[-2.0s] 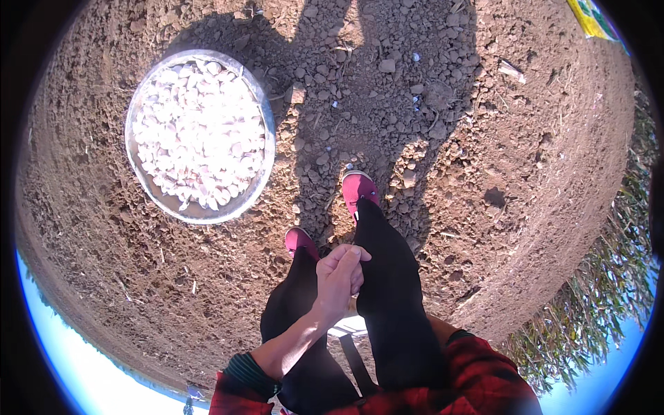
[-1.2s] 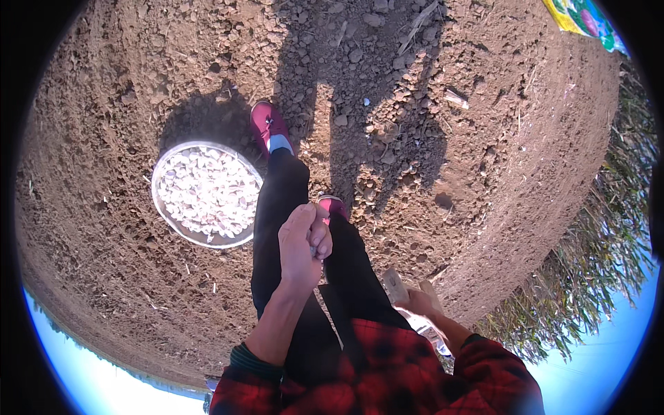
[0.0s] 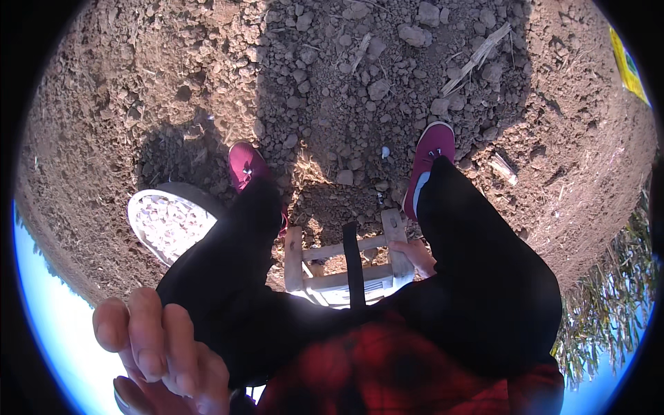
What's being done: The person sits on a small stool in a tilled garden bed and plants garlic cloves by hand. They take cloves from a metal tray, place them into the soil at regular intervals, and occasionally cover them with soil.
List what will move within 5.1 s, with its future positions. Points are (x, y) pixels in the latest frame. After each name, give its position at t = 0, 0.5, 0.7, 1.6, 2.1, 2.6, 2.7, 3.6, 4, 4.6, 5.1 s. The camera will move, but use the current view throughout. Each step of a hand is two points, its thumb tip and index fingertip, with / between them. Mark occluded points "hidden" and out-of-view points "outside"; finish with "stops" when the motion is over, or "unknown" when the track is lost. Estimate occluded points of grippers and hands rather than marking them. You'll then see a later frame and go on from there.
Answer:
small wooden stool: (348, 268) (372, 248) stops
white garlic clove: hidden hidden outside (258, 142) (259, 148) (272, 153) (267, 147) hidden hidden (309, 93) (309, 93)
white garlic clove: hidden hidden hidden hidden hidden hidden hidden hidden hidden (160, 205) (207, 67)
left hand: (104, 356)/(108, 332) outside/(204, 404) outside (234, 114)/(266, 117) (235, 135)/(265, 123) (245, 134)/(279, 127) (244, 133)/(279, 123) (162, 228)/(153, 223) (183, 203)/(166, 201) (187, 206)/(174, 202) (176, 220)/(173, 215)
right hand: (403, 244)/(409, 244) (528, 152)/(525, 149) outside (316, 142)/(321, 137) (317, 126)/(318, 123) (272, 146)/(263, 140) (273, 145)/(265, 139) (320, 79)/(321, 77) (204, 131)/(199, 129) (174, 196)/(176, 190) (213, 66)/(213, 60)

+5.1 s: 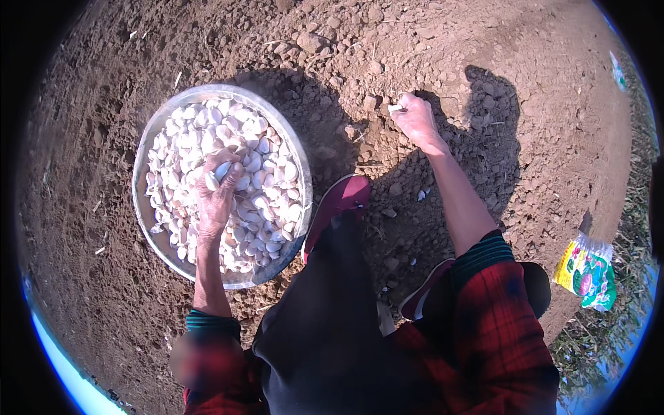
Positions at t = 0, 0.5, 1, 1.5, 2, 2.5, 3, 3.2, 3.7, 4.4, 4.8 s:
handful of garlic cloves: (220, 173) (224, 182) (375, 166) (484, 216) (540, 237) (464, 233) (451, 229) (449, 231) (450, 224) (450, 235) (452, 255)
white garlic clove: (395, 108) (404, 113) (419, 123) hidden hidden hidden hidden hidden hidden hidden hidden
white garlic clove: hidden hidden (390, 156) (488, 223) (424, 234) hidden hidden hidden (451, 246) hidden hidden
white garlic clove: hidden hidden hidden hidden hidden hidden (448, 239) (458, 249) (461, 221) (462, 224) (463, 226)
left hand: (238, 168)/(236, 158) (184, 157)/(224, 156) (369, 121)/(394, 139) (504, 201)/(501, 214) (557, 236)/(548, 243) (475, 213)/(482, 221) (457, 214)/(464, 221) (454, 217)/(461, 224) (453, 205)/(461, 212) (460, 218)/(464, 225) (466, 239)/(466, 250)
right hand: (395, 112)/(397, 108) (395, 116)/(394, 114) (411, 158)/(411, 152) (496, 238)/(493, 230) (431, 242)/(430, 237) (431, 239)/(432, 234) (454, 248)/(455, 241) (458, 253)/(461, 246) (461, 225)/(460, 223) (469, 234)/(471, 232) (468, 283)/(466, 283)

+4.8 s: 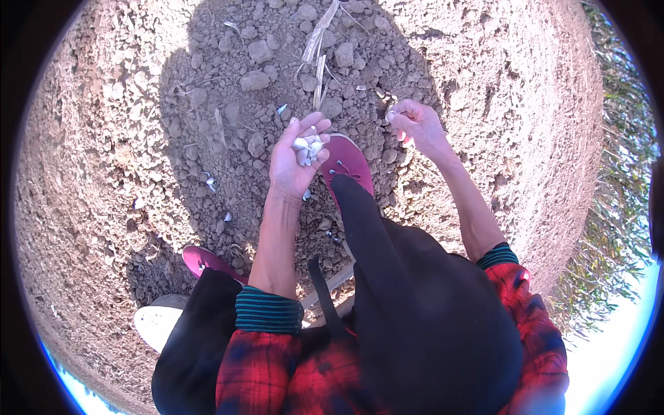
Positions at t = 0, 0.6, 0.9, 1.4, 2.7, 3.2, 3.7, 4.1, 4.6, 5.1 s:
handful of garlic cloves: (308, 149) (323, 135) (327, 137) (328, 142) (322, 130) (312, 129) (310, 111) (310, 115) (300, 115) (291, 110)
white garlic clove: (391, 116) (381, 134) hidden hidden hidden hidden hidden hidden hidden hidden
white garlic clove: hidden hidden hidden (337, 129) (372, 79) hidden hidden hidden hidden hidden
white garlic clove: hidden hidden hidden hidden hidden hidden hidden hidden (353, 5) (353, 22)
long dry corn husk strip: (321, 31) (321, 31) (321, 31) (321, 31) (321, 31) (321, 31) (321, 31) (321, 31) (321, 31) (332, 45)
left hand: (292, 120)/(318, 116) (308, 109)/(332, 104) (309, 110)/(333, 106) (308, 113)/(334, 109) (303, 105)/(328, 97) (296, 106)/(319, 99) (290, 89)/(314, 79) (286, 92)/(309, 87) (282, 90)/(306, 84) (270, 88)/(293, 79)
right hand: (388, 119)/(389, 120) (384, 135)/(383, 133) (379, 132)/(376, 124) (346, 141)/(346, 132) (340, 125)/(335, 115) (365, 57)/(369, 58) (360, 42)/(363, 39) (320, 104)/(311, 94) (351, 15)/(356, 15) outside/(352, 1)

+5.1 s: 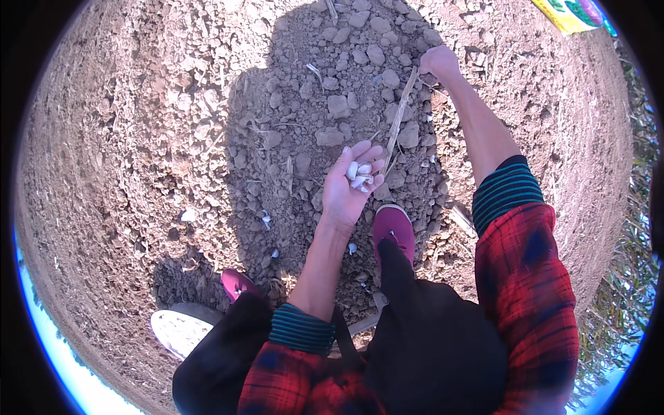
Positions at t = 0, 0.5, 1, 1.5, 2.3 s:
handful of garlic cloves: (360, 175) (343, 179) (352, 220) (316, 196) (315, 191)
white garlic clove: (431, 101) (427, 120) (427, 120) hidden hidden
white garlic clove: hidden hidden (361, 189) (341, 117) (341, 119)
left hand: (344, 149)/(366, 144) (322, 155)/(348, 145) (343, 196)/(360, 195) (303, 176)/(319, 170) (300, 171)/(314, 163)
right hand: (423, 64)/(426, 64) (366, 149)/(362, 144) (369, 192)/(369, 186) (348, 116)/(345, 112) (343, 106)/(337, 95)

